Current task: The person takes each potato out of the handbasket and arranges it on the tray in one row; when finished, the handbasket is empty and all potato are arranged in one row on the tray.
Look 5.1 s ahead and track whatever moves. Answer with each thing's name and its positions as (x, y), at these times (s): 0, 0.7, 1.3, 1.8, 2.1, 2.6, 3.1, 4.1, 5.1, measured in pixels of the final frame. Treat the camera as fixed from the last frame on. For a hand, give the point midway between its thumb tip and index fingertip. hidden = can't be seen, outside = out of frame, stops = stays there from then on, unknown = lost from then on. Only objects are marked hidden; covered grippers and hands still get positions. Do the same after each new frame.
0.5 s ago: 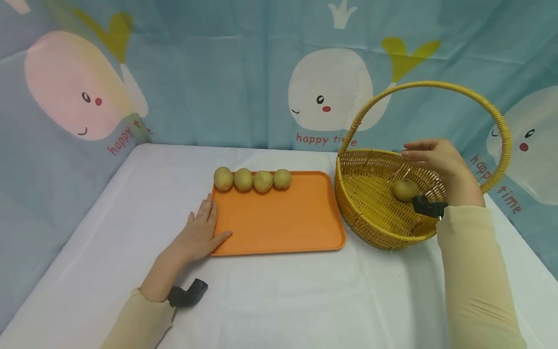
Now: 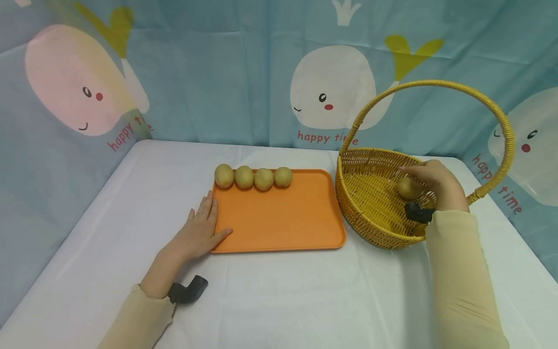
yellow potato: (409, 187) (397, 187) (389, 190) (387, 190) (383, 185) (373, 174) (357, 163) (300, 166) (303, 180)
right hand: (402, 175) (397, 177) (381, 187) (380, 186) (377, 181) (367, 172) (351, 161) (294, 163) (298, 177)

